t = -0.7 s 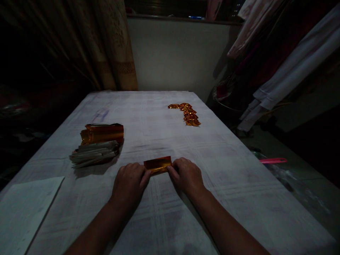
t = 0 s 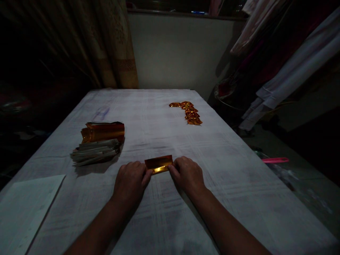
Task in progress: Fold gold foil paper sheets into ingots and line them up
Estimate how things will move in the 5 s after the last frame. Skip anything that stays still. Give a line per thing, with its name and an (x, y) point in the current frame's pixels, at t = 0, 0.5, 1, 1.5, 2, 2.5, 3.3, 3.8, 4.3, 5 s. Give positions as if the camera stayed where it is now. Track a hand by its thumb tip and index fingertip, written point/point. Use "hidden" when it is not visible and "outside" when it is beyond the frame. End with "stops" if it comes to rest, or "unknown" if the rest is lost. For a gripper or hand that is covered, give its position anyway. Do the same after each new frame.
left hand: (149, 170)/(144, 176) (148, 170)/(143, 176) (166, 185)/(170, 173) (154, 192)/(158, 178) (151, 189)/(155, 176) (150, 189)/(155, 176) (168, 189)/(170, 172) (152, 187)/(157, 175) (152, 176)/(155, 177) (149, 173)/(148, 168)
right hand: (171, 165)/(175, 169) (171, 166)/(174, 166) (171, 165)/(174, 167) (170, 166)/(173, 166) (162, 174)/(160, 164) (164, 181)/(165, 165) (169, 179)/(171, 163) (170, 179)/(171, 164) (173, 165)/(169, 154) (172, 169)/(169, 168)

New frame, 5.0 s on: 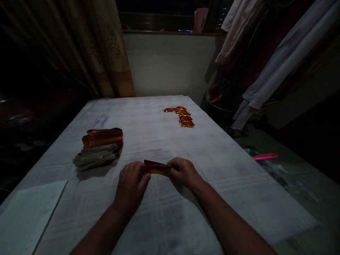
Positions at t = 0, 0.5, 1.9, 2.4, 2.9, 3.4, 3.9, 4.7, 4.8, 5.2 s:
left hand: (147, 173)/(146, 169) (143, 167)/(144, 165) (160, 184)/(160, 163) (148, 184)/(152, 184) (148, 178)/(147, 175) (148, 176)/(149, 171) (162, 192)/(162, 177) (163, 194)/(162, 175) stops
right hand: (168, 169)/(165, 169) (161, 177)/(163, 172) (166, 168)/(165, 167) (171, 178)/(165, 177) (169, 172)/(170, 175) (168, 170)/(171, 174) (168, 169)/(171, 174) (171, 169)/(168, 162) stops

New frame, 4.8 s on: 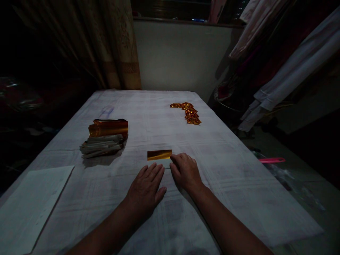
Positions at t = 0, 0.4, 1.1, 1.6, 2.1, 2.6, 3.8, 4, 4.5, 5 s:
gold foil paper sheet: (160, 159) (160, 159) (160, 159) (160, 158) (160, 158) (160, 158) (160, 158) (161, 159) (160, 159) (161, 166)
left hand: (164, 186)/(165, 169) (164, 188)/(165, 169) (164, 187)/(164, 168) (163, 185)/(164, 168) (163, 187)/(165, 168) (147, 188)/(148, 169) (152, 180)/(155, 172) (152, 168)/(150, 171) (152, 169)/(153, 171) (151, 175)/(158, 171)
right hand: (173, 164)/(170, 158) (172, 163)/(170, 158) (174, 161)/(173, 163) (167, 177)/(164, 163) (170, 180)/(172, 164) (169, 179)/(171, 163) (171, 178)/(171, 164) (171, 178)/(172, 164) (178, 176)/(177, 159) (178, 177)/(171, 165)

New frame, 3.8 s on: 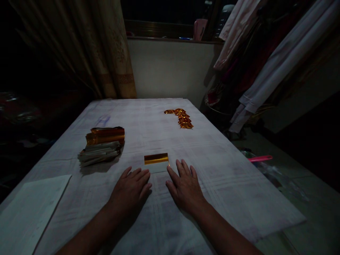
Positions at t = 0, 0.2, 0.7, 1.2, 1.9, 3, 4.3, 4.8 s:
gold foil paper sheet: (156, 163) (157, 163) (156, 163) (157, 169) (153, 174) (158, 174) (154, 171) (153, 170)
left hand: (149, 184)/(152, 177) (148, 173)/(146, 176) (148, 174)/(149, 176) (147, 179)/(154, 174) (140, 166)/(137, 155) (153, 189)/(155, 177) (143, 180)/(148, 182) (143, 176)/(142, 181)
right hand: (167, 181)/(167, 167) (167, 181)/(167, 168) (174, 179)/(172, 163) (174, 180)/(167, 168) (163, 165)/(161, 169) (169, 178)/(161, 173) (163, 176)/(158, 173) (163, 172)/(164, 175)

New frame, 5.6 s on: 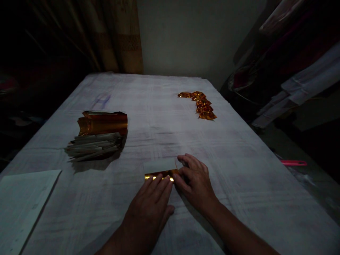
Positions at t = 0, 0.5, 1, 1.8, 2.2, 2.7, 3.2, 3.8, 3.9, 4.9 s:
gold foil paper sheet: (160, 171) (160, 172) (161, 174) (161, 178) (162, 178) (161, 178) (163, 176) (162, 174) (161, 175) (159, 177)
left hand: (167, 201)/(174, 184) (168, 203)/(173, 185) (154, 183)/(155, 178) (151, 186)/(146, 192) (151, 187)/(145, 193) (149, 185)/(146, 190) (155, 189)/(163, 188) (162, 204)/(166, 184) (161, 204)/(165, 184) (153, 212)/(156, 189)
right hand: (175, 173)/(177, 179) (176, 173)/(177, 179) (176, 174)/(178, 179) (176, 175)/(178, 179) (177, 175)/(179, 179) (176, 174)/(178, 179) (177, 173)/(175, 168) (176, 178)/(174, 172) (174, 183)/(171, 172) (171, 206)/(168, 179)

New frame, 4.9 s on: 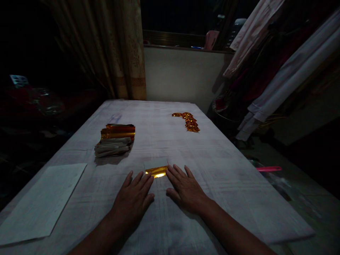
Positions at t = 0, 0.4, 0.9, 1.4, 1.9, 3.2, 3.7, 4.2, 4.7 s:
gold foil paper sheet: (157, 169) (157, 170) (156, 172) (166, 169) (166, 167) (165, 168) (162, 167) stops
left hand: (152, 194)/(154, 179) (148, 192)/(151, 180) (149, 195)/(151, 179) (161, 191)/(165, 176) (150, 180)/(156, 176) (158, 181)/(156, 180) (154, 176)/(154, 179) stops
right hand: (166, 190)/(164, 172) (163, 190)/(162, 171) (165, 186)/(162, 168) (175, 179)/(173, 165) (169, 181)/(163, 175) (160, 178)/(158, 179) (162, 174)/(164, 178) (162, 172)/(163, 175) (162, 173)/(164, 175)

